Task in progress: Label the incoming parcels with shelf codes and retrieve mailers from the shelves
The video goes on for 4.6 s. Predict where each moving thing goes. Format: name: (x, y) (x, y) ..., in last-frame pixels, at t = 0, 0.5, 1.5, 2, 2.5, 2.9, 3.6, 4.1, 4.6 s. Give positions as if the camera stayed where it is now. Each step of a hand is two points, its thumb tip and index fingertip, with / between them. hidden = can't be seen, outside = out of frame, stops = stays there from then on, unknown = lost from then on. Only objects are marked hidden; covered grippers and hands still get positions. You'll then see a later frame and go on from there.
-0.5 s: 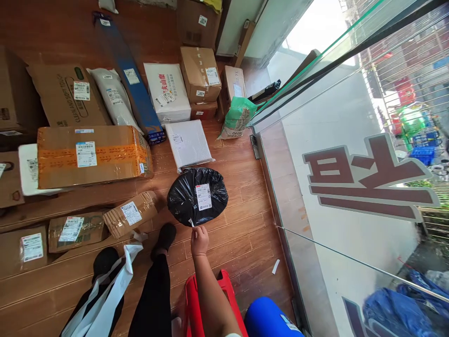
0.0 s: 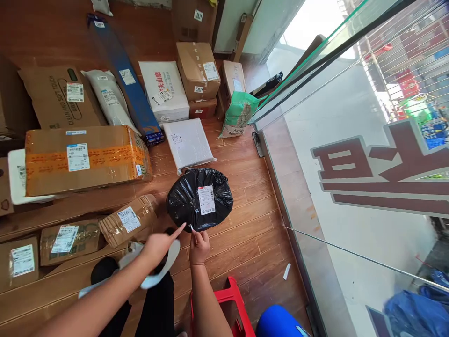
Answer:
strip of shelf-code labels on white backing: (156, 267) (157, 213) (102, 294) (83, 310) outside (17, 315) (53, 282) (47, 283) (61, 270)
left hand: (159, 244)/(180, 227) (178, 212)/(194, 209) outside/(132, 302) outside/(89, 328) outside (16, 302)/(37, 273) unknown
right hand: (195, 233)/(191, 232) (182, 258)/(179, 262) (206, 229)/(215, 228) (187, 234)/(192, 238) outside outside/(28, 287) (68, 255)/(77, 247) (52, 281)/(69, 270) (74, 254)/(81, 250)

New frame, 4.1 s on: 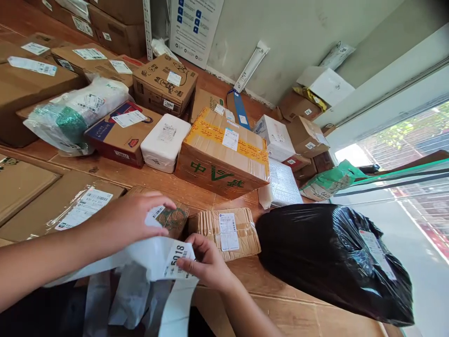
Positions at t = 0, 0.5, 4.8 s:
strip of shelf-code labels on white backing: (158, 262) (183, 249) (143, 272)
left hand: (169, 229)/(174, 215) (199, 220)/(189, 206) (151, 257)/(140, 262)
right hand: (174, 262)/(185, 257) (212, 231)/(205, 231) (250, 237)/(249, 230)

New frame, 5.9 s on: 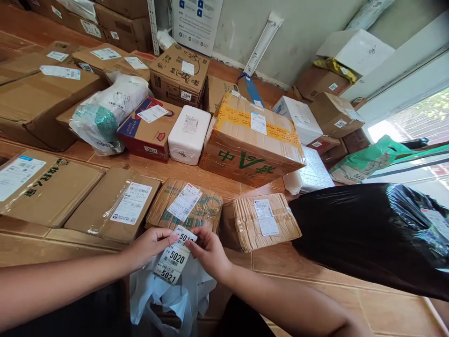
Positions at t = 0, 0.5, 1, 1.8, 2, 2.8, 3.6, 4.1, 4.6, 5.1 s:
strip of shelf-code labels on white backing: (170, 276) (161, 285) (168, 292) (137, 289) (127, 276) (120, 284) (157, 294) (140, 281) (102, 281) (83, 259)
left hand: (182, 238)/(182, 246) (182, 244)/(168, 255) (145, 305)/(140, 296) (135, 286)/(119, 291) (124, 267)/(127, 272) (128, 244)/(116, 259) (96, 283)/(96, 289) (105, 262)/(98, 263) (108, 259)/(99, 262) (84, 234)/(91, 243)
right hand: (183, 244)/(187, 239) (179, 258)/(186, 256) (223, 252)/(219, 255) (226, 222)/(219, 214) (224, 224)/(223, 211) (137, 248)/(138, 249) (120, 253)/(118, 257) (134, 235)/(138, 239) (139, 233)/(150, 235) (106, 244)/(121, 229)

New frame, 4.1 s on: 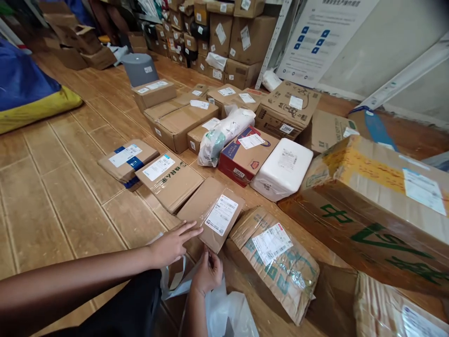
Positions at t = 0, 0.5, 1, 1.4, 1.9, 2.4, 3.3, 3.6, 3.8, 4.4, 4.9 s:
strip of shelf-code labels on white backing: (203, 304) (178, 275) (180, 252) (178, 253) (172, 258) (178, 258) (168, 255) (166, 252) (167, 251) (169, 251) (177, 246)
left hand: (183, 258)/(179, 256) (185, 257)/(180, 255) (189, 232)/(188, 242) (188, 230)/(197, 218) (186, 217)/(181, 231) (178, 207)/(183, 204) (171, 215)/(171, 215) (175, 210)/(172, 210) (175, 205)/(172, 207) (175, 204)/(182, 195) (179, 235)/(185, 225)
right hand: (209, 249)/(208, 253) (211, 248)/(216, 255) (197, 250)/(205, 238) (193, 233)/(198, 230) (194, 224)/(190, 225) (193, 225)/(191, 225) (174, 211)/(175, 225) (172, 224)/(172, 229) (175, 234)/(174, 242) (176, 237)/(178, 242) (191, 232)/(195, 232)

